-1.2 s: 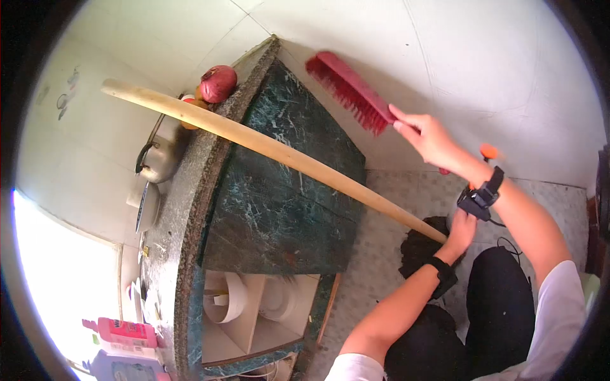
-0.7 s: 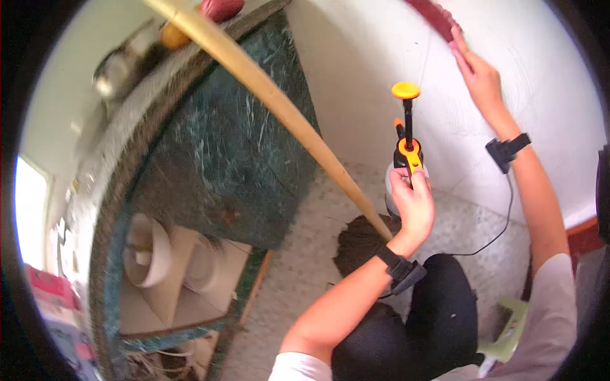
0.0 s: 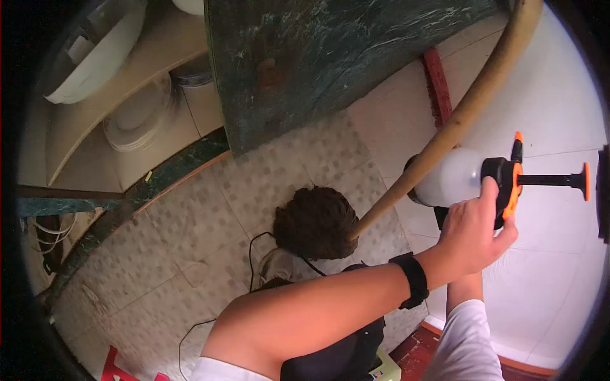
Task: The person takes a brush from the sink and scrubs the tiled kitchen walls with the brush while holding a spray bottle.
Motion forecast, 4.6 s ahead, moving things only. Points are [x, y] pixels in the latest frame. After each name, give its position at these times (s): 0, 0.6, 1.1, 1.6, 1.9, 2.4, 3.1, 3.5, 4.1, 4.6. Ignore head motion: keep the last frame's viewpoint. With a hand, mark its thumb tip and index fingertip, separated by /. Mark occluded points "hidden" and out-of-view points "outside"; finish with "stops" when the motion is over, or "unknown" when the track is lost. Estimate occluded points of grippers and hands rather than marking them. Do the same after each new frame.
red scrub brush: [438, 90] [464, 81] [518, 88] [473, 116] [452, 102] [372, 123] [438, 259] [426, 283] [426, 205] [363, 118]
pump spray bottle with orange and black top: [474, 179] [468, 178] [481, 177] [477, 176] [471, 177] [455, 180] [423, 169] [398, 175] [443, 187] [423, 154]
left hand: [504, 215]/[490, 196] [505, 210]/[489, 192] [505, 205]/[493, 190] [504, 199]/[491, 187] [502, 201]/[489, 187] [498, 206]/[483, 188] [431, 170]/[428, 179] [405, 160]/[404, 169] [449, 192]/[441, 195] [475, 173]/[459, 155]
right hand: [441, 216]/[440, 203] [448, 217]/[448, 204] [501, 174]/[508, 158] [498, 170]/[502, 152] [462, 158]/[470, 144] [434, 201]/[437, 189] [435, 291]/[442, 283] [424, 314]/[431, 306] [426, 231]/[432, 214] [383, 151]/[384, 137]

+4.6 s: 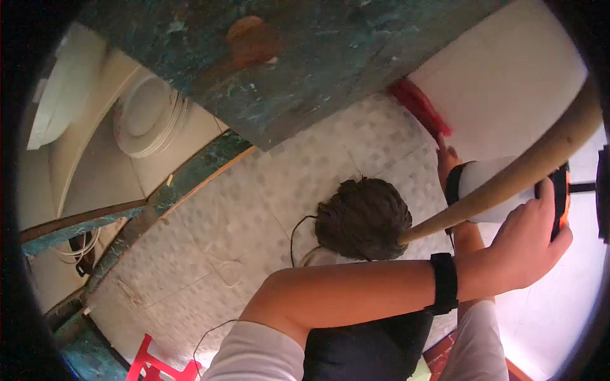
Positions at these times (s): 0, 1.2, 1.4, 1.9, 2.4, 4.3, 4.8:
red scrub brush: [422, 110] [477, 135] [448, 119] [508, 120] [547, 264] hidden hidden
pump spray bottle with orange and black top: [505, 186] [517, 202] [516, 207] [513, 213] [559, 280] hidden hidden
left hand: [558, 229]/[545, 197] [571, 246]/[557, 221] [568, 252]/[554, 227] [563, 258]/[549, 236] [558, 280]/[550, 271] unknown
right hand: [443, 151]/[446, 134] [465, 179]/[463, 162] [458, 144]/[454, 126] [493, 159]/[490, 140] [538, 319]/[547, 304] unknown

